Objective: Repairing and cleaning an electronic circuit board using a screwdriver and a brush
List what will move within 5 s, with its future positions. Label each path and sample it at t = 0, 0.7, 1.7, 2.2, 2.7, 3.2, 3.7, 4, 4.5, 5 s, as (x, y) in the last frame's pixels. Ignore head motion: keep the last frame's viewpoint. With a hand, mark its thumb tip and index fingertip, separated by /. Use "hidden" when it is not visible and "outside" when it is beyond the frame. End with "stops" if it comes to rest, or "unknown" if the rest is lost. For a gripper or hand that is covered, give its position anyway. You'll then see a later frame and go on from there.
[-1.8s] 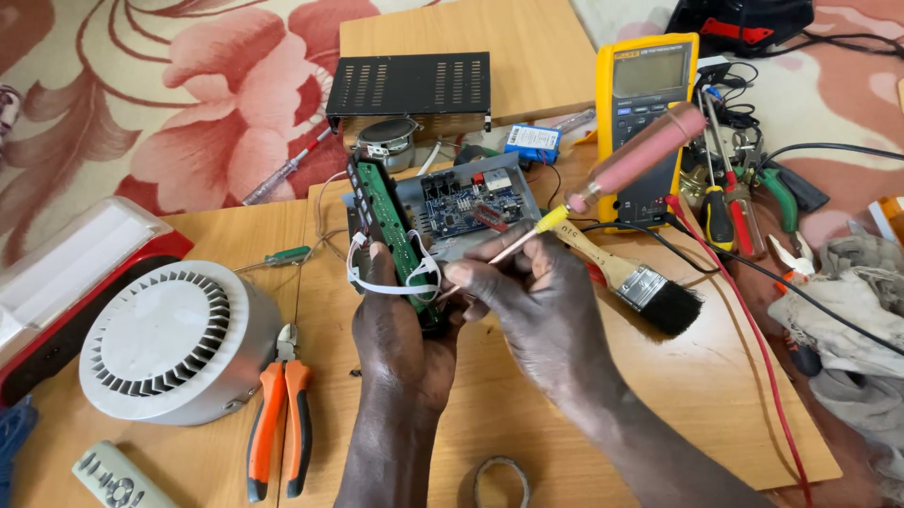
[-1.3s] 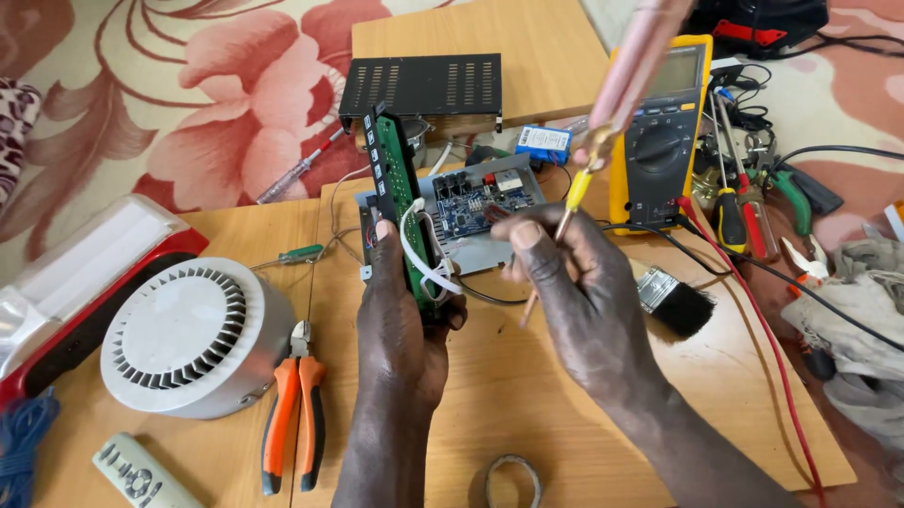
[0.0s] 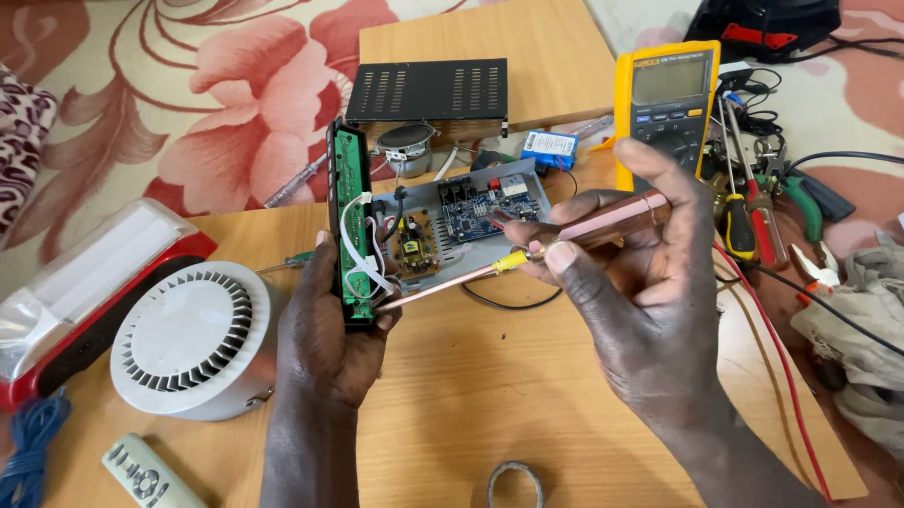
pink-handled screwdriver with yellow collar: (537, 251) (526, 250) (514, 245) stops
left hand: (324, 233)/(370, 223) (329, 233)/(376, 231) (328, 235)/(366, 247) (327, 237)/(367, 240) (323, 240)/(361, 251) (328, 239)/(367, 251) (325, 238)/(362, 249) stops
right hand: (563, 250)/(619, 160) (546, 252)/(610, 161) (553, 240)/(604, 145) (561, 228)/(594, 147) (551, 233)/(594, 154) (553, 223)/(596, 152) (537, 241)/(574, 158) (529, 239)/(567, 185) (531, 236)/(573, 198) (530, 232)/(571, 200)

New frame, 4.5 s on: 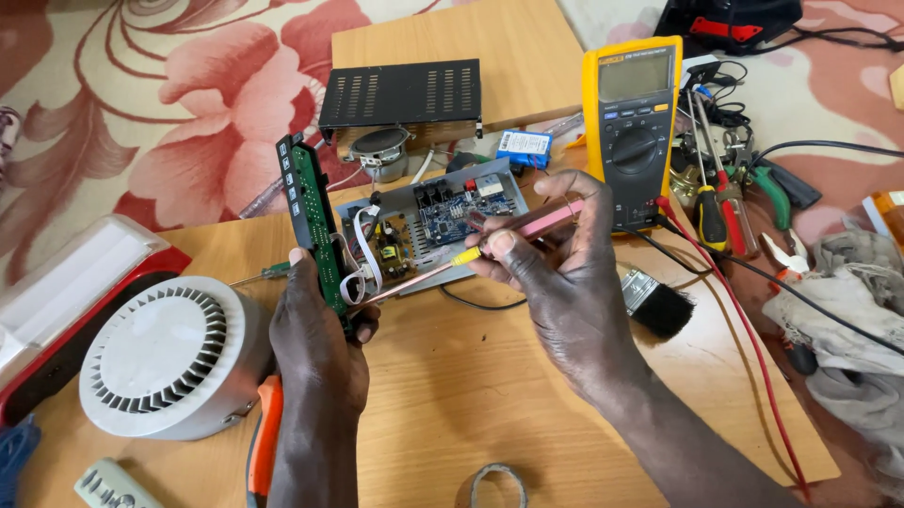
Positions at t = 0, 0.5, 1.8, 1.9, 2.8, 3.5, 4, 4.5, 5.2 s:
black front panel with green circuit board: (315, 233) (315, 232) (389, 194) (403, 203) (469, 232) (482, 235) (488, 234) (488, 234) (469, 235)
pink-handled screwdriver with yellow collar: (484, 247) (486, 248) (477, 304) (475, 304) (478, 311) stops
left hand: (297, 254)/(335, 261) (296, 253)/(334, 259) (407, 266)/(367, 230) (412, 278)/(376, 231) (423, 309)/(428, 245) (431, 314)/(434, 244) (438, 316)/(437, 243) (442, 308)/(434, 243) (422, 313)/(423, 249)
right hand: (501, 237)/(542, 197) (501, 233)/(541, 199) (459, 316)/(464, 283) (455, 322)/(464, 280) (480, 255)/(483, 238) (487, 252)/(485, 232) (483, 255)/(484, 232) (483, 254)/(484, 230) (485, 251)/(479, 238)

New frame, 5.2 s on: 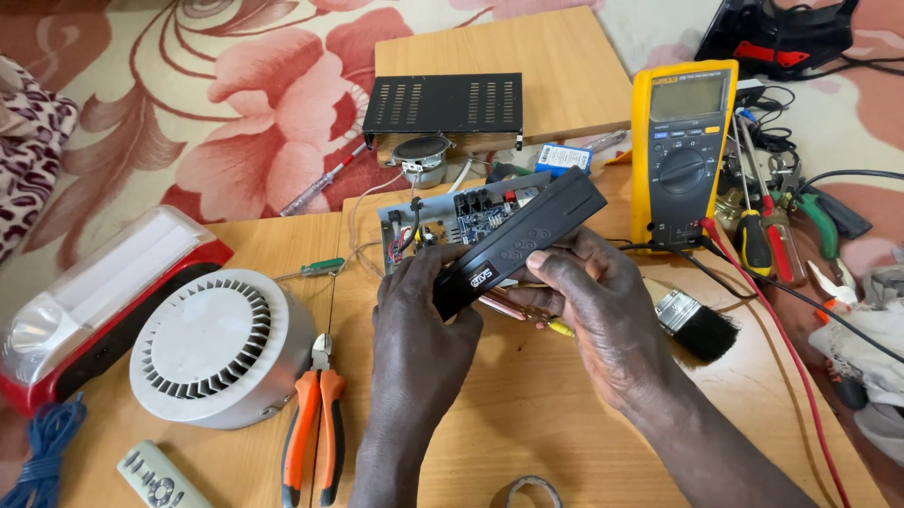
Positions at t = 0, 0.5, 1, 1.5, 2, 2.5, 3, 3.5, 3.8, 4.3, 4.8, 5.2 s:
black front panel with green circuit board: (517, 244) (516, 243) (516, 245) (522, 250) (528, 250) (524, 249) (529, 249) (423, 202) (395, 228) (416, 253) (379, 232) (367, 237)
pink-handled screwdriver with yellow collar: (540, 319) (540, 319) (540, 319) (540, 319) (540, 319) (540, 319) (540, 319) (540, 319) (555, 295) (638, 218) (562, 220) (548, 248)
left hand: (463, 319)/(469, 255) (464, 320)/(469, 256) (463, 320)/(469, 255) (462, 323)/(474, 256) (468, 321)/(478, 257) (467, 320)/(474, 255) (469, 321)/(479, 257) (446, 281)/(439, 271) (394, 260)/(436, 243) (412, 239)/(430, 216) (397, 253)/(398, 260) (379, 253)/(393, 257)
right hand: (535, 261)/(528, 248) (533, 259)/(528, 248) (531, 261)/(525, 247) (539, 260)/(539, 262) (534, 259)/(531, 252) (553, 250)/(540, 252) (549, 251)/(557, 266) (517, 276)/(520, 261) (500, 286)/(504, 283) (661, 190)/(666, 186) (621, 220)/(648, 203) (603, 244)/(625, 235)

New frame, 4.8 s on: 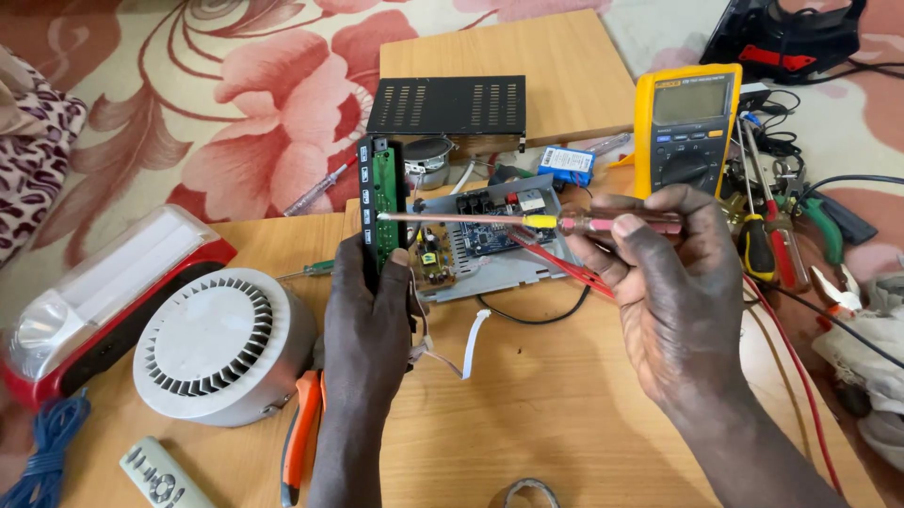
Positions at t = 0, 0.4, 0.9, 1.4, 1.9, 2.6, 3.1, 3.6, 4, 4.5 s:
black front panel with green circuit board: (381, 233) (370, 238) (375, 240) (378, 243) (383, 241) (389, 236) (377, 241) (378, 241) (376, 246) (364, 248)
pink-handled screwdriver with yellow collar: (562, 223) (547, 251) (540, 251) (536, 265) (539, 279) (559, 273) (548, 283) (540, 284) (525, 299) (580, 232)
left hand: (399, 254)/(400, 260) (381, 254)/(395, 258) (386, 254)/(398, 260) (377, 265)/(391, 268) (381, 268)/(386, 277) (395, 260)/(403, 252) (394, 263)/(397, 256) (389, 272)/(386, 262) (381, 279)/(377, 281) (372, 238)/(378, 234)
right hand: (623, 224)/(649, 207) (604, 247)/(626, 238) (595, 247)/(608, 232) (562, 276)/(565, 251) (553, 286)/(557, 273) (574, 270)/(576, 276) (566, 290)/(566, 277) (555, 297)/(549, 275) (537, 301)/(533, 298) (596, 255)/(573, 237)

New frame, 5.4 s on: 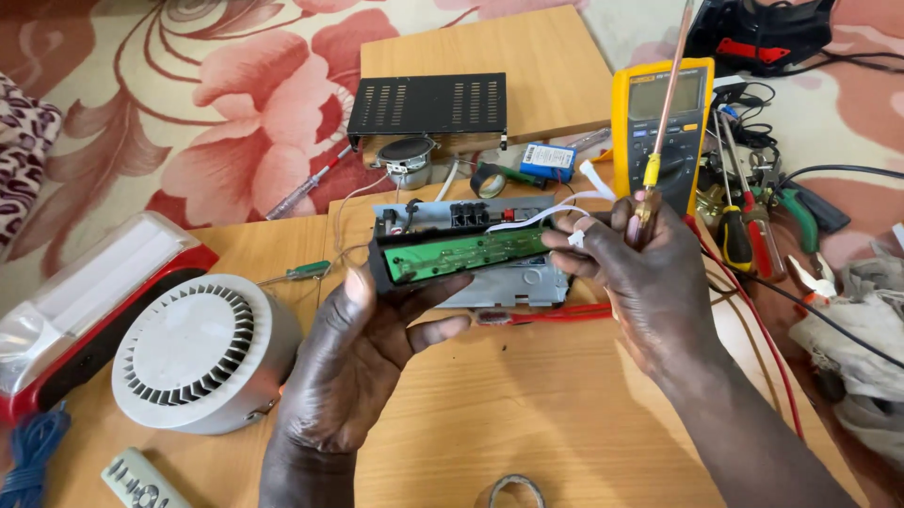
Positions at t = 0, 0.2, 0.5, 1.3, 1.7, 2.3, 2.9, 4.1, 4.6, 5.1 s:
black front panel with green circuit board: (466, 255) (469, 303) (468, 295) (324, 216) (328, 221) (334, 222) (333, 225) (310, 214) stops
pink-handled screwdriver with yellow collar: (654, 155) (628, 159) (619, 158) (495, 315) (497, 317) (498, 312) (492, 311) (488, 330) (482, 330) (482, 324)
left hand: (359, 279)/(414, 239) (375, 247)/(458, 268) (459, 301)/(481, 293) (290, 239)/(328, 238) (294, 240)/(334, 242) (300, 239)/(339, 252) (300, 238)/(351, 290) (282, 237)/(320, 243) (283, 239)/(335, 227) (283, 239)/(335, 228)
right hand: (576, 219)/(615, 224) (557, 230)/(589, 237) (547, 227)/(582, 242) (494, 333)/(489, 311) (501, 333)/(492, 312) (499, 327)/(493, 307) (491, 327)/(484, 300) (491, 342)/(475, 323) (485, 340)/(472, 324) (483, 338)/(472, 315)

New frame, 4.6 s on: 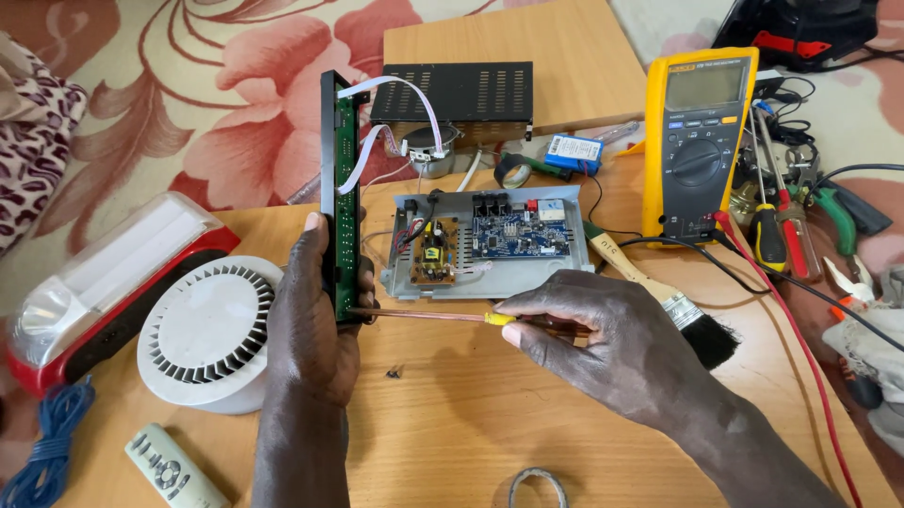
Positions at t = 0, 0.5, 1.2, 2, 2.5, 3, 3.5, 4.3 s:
black front panel with green circuit board: (342, 200) (341, 203) (359, 211) (344, 205) (378, 224) stops
pink-handled screwdriver with yellow collar: (508, 320) (509, 314) (492, 320) (501, 333) (554, 286) (546, 285) (545, 283) (525, 296)
left hand: (310, 222)/(360, 212) (311, 221)/(361, 213) (329, 223)/(358, 261) (319, 221)/(350, 245) (379, 260)/(398, 252) (398, 255)/(404, 251) (401, 262)/(405, 256) (391, 273)/(390, 284)
right hand: (511, 330)/(498, 315) (509, 329)/(498, 305) (499, 326)/(496, 307) (493, 346)/(486, 328) (546, 299)/(545, 279) (540, 294)/(537, 271) (542, 292)/(540, 266) (521, 309)/(513, 289)

